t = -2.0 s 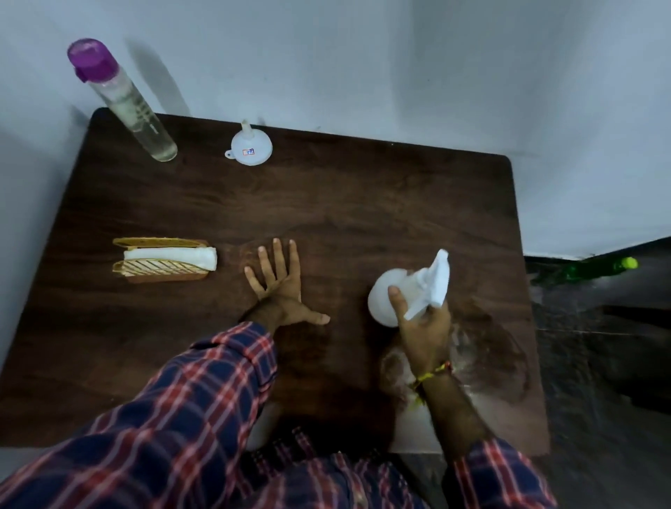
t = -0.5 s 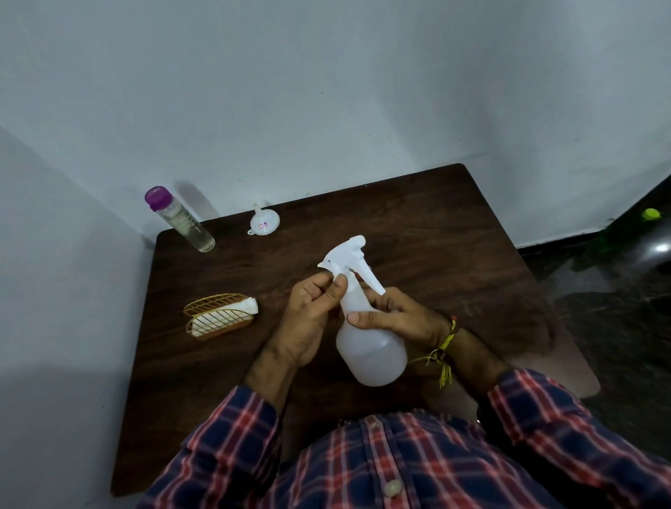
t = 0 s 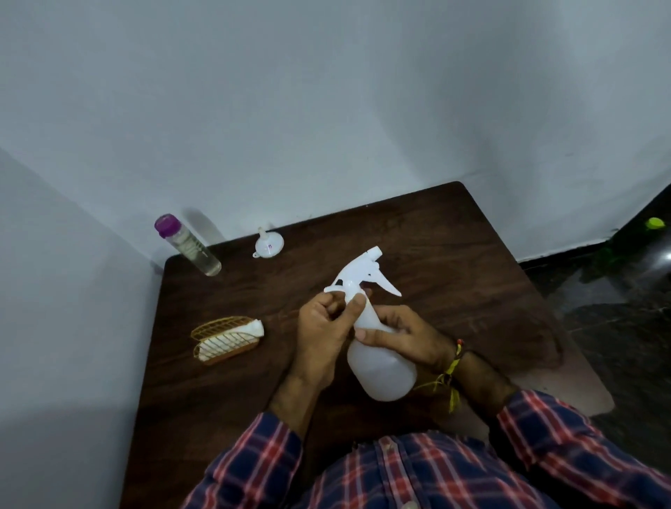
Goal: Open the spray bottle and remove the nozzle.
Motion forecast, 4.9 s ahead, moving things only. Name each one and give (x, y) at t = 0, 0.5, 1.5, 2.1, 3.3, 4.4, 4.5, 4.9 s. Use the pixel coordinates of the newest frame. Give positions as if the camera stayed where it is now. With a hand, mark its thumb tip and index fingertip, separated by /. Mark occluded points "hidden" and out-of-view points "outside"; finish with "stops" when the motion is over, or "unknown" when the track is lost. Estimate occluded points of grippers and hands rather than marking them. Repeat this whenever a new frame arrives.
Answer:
translucent white spray bottle: (380, 359) (382, 353) (380, 370) (381, 366) (401, 345) (385, 331) (385, 335) (381, 334)
white trigger spray nozzle with tube: (360, 271) (368, 266) (359, 282) (350, 273) (287, 207) (285, 300) (285, 313) (285, 337)
left hand: (363, 296)/(363, 293) (359, 300)/(356, 285) (363, 314)/(359, 292) (365, 305)/(354, 288) (297, 229)/(277, 211) (282, 311)/(276, 302) (279, 325)/(271, 314) (278, 349)/(273, 342)
right hand: (357, 327)/(351, 325) (362, 325)/(356, 318) (360, 341)/(353, 335) (356, 346)/(353, 334) (376, 353)/(382, 326) (378, 333)/(386, 310) (376, 334)/(384, 313) (369, 334)/(383, 314)

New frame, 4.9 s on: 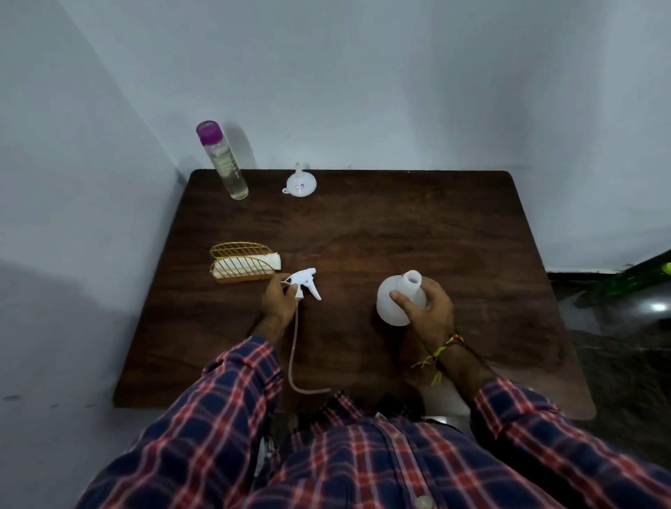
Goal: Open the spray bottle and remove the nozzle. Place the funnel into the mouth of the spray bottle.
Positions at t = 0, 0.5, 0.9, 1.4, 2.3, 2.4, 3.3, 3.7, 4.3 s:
white plastic funnel: (301, 183) (301, 183) (301, 183) (301, 183) (299, 183) (301, 181) (413, 215) (445, 250) (445, 265)
left hand: (294, 287)/(289, 279) (292, 293)/(274, 277) (326, 275)/(316, 260) (330, 259)/(310, 229) (325, 270)/(306, 222) (325, 270)/(306, 221) (337, 270)/(338, 229) (407, 337)/(386, 265) (406, 312)/(396, 278)
right hand: (392, 294)/(408, 279) (386, 303)/(405, 282) (424, 298)/(422, 271) (390, 232)/(384, 218) (293, 177)/(298, 173) (296, 175)/(300, 172) (419, 191)/(405, 204) (494, 207)/(432, 236) (456, 270)/(457, 261)

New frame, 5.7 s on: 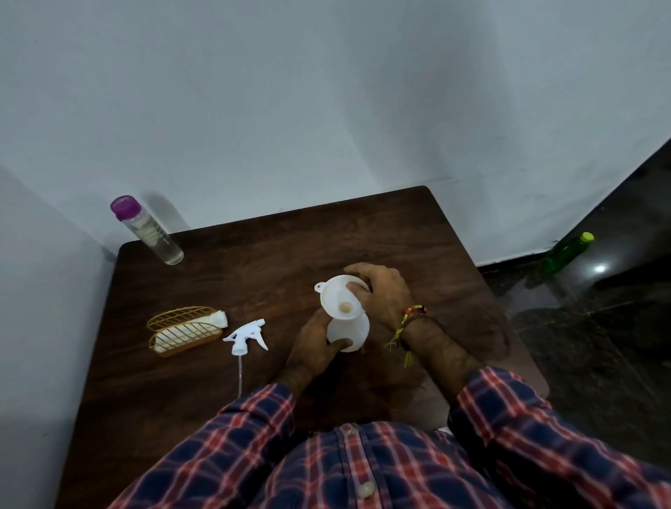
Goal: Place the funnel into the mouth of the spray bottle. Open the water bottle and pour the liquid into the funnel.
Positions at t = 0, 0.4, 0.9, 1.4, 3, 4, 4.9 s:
clear water bottle: (154, 236) (154, 236) (154, 236) (154, 236) (176, 261) (328, 292) (336, 338)
purple bottle cap: (125, 207) (125, 207) (125, 207) (125, 207) (134, 218) (294, 194) (300, 288)
left hand: (352, 338)/(335, 307) (321, 336)/(305, 311) (234, 352)/(224, 349) (223, 394)/(150, 385) (187, 398)/(140, 383) (288, 214)/(296, 174) (338, 307)/(319, 250)
right hand: (350, 282)/(346, 267) (355, 282)/(361, 274) (300, 286)/(306, 289) (193, 297)/(197, 292) (125, 261)/(154, 240) (287, 279)/(296, 249) (300, 341)/(310, 292)

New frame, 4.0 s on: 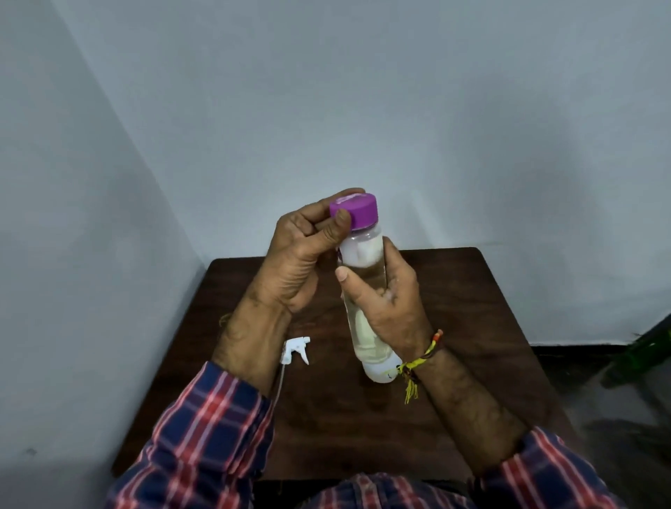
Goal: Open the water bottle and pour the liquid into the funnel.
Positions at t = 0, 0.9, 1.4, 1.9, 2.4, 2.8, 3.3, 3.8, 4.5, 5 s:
clear water bottle: (368, 294) (369, 340) (374, 352) (375, 349) (379, 333) (376, 326) (379, 324) (394, 324) (422, 329) (428, 329)
purple bottle cap: (355, 211) (349, 277) (350, 293) (353, 284) (357, 274) (354, 257) (355, 263) (350, 236) (327, 351) (325, 350)
left hand: (351, 215)/(359, 200) (373, 290)/(366, 255) (358, 315)/(372, 280) (371, 313)/(371, 282) (350, 304)/(378, 268) (382, 275)/(367, 261) (376, 292)/(381, 259) (386, 237)/(360, 233) (344, 363)/(327, 343) (377, 366)/(344, 300)
right hand: (342, 266)/(351, 251) (341, 324)/(355, 293) (347, 337)/(360, 306) (348, 335)/(364, 305) (352, 318)/(370, 290) (350, 310)/(367, 283) (353, 311)/(374, 283) (369, 314)/(392, 291) (395, 318)/(419, 300) (400, 323)/(423, 303)

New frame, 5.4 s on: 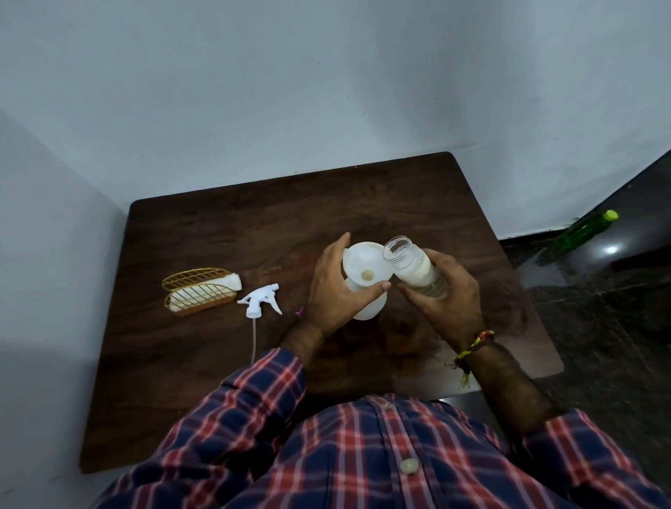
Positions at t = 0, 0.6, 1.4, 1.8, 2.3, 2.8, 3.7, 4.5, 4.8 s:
clear water bottle: (421, 275) (435, 275) (442, 269) (443, 270) (443, 267) (443, 268) (445, 267) stops
left hand: (389, 284)/(348, 235) (387, 288)/(358, 242) stops
right hand: (399, 286)/(417, 252) (410, 286)/(417, 248) (416, 283)/(418, 245) (418, 282)/(420, 245) (416, 282)/(418, 244) (418, 283)/(419, 245) (420, 281)/(418, 242) stops

